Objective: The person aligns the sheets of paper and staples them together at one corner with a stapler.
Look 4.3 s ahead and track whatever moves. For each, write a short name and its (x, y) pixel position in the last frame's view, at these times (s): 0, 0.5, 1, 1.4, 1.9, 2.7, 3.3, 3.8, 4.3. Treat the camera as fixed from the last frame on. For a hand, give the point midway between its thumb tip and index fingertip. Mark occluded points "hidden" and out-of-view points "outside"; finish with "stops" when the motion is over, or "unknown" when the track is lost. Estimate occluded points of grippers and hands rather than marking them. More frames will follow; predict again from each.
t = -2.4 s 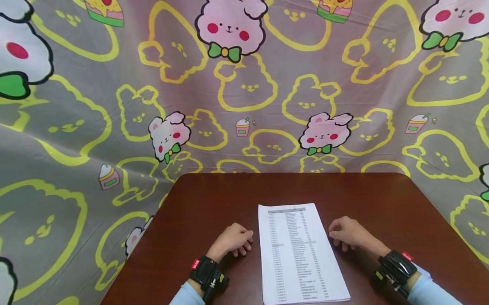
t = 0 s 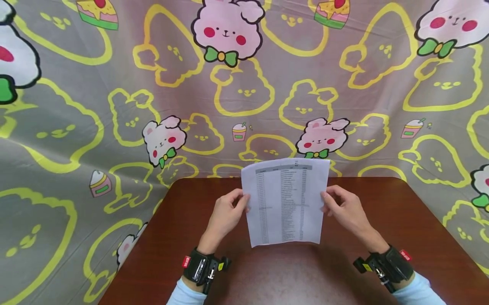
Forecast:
stack of printed paper sheets: (285, 206) (285, 209) (286, 208) (284, 206) (284, 206) (288, 235) (293, 255) stops
left hand: (240, 196) (241, 201) (240, 201) (240, 198) (239, 200) (243, 222) (245, 238) (245, 239) (252, 221)
right hand: (308, 194) (306, 198) (306, 200) (305, 200) (304, 202) (302, 224) (303, 239) (305, 242) (328, 244)

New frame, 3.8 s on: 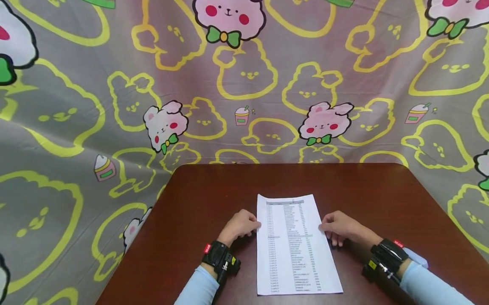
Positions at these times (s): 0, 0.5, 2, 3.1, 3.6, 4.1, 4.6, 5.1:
small light blue stapler: (416, 258) hidden (405, 254) (329, 201) stops
left hand: (248, 224) (254, 207) (281, 220) (241, 205) (245, 206) (248, 208) (251, 206) (256, 207)
right hand: (307, 227) (330, 229) (372, 240) (316, 192) (318, 194) (319, 193) (324, 194) (326, 196)

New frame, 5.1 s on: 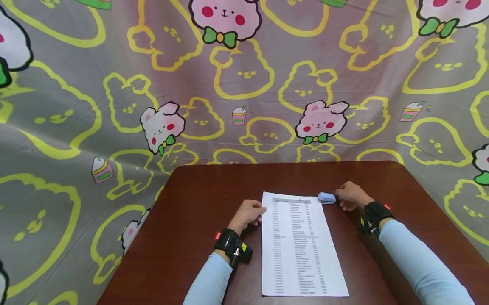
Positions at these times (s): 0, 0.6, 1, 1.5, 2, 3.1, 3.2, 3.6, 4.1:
left hand: (254, 207) (259, 205) (259, 205) (257, 202) (255, 203) (303, 186) (305, 188) (309, 189) (309, 192)

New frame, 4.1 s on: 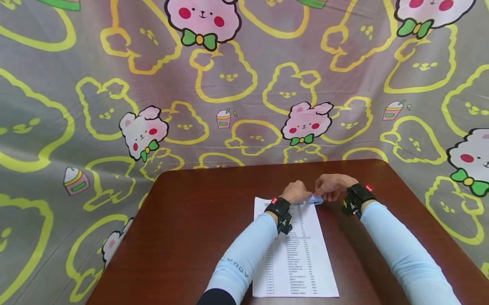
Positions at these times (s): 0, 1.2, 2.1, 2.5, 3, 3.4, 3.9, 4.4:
small light blue stapler: (315, 200) (315, 200) (316, 201) (316, 202) (315, 203) (316, 201) (318, 200) (325, 200)

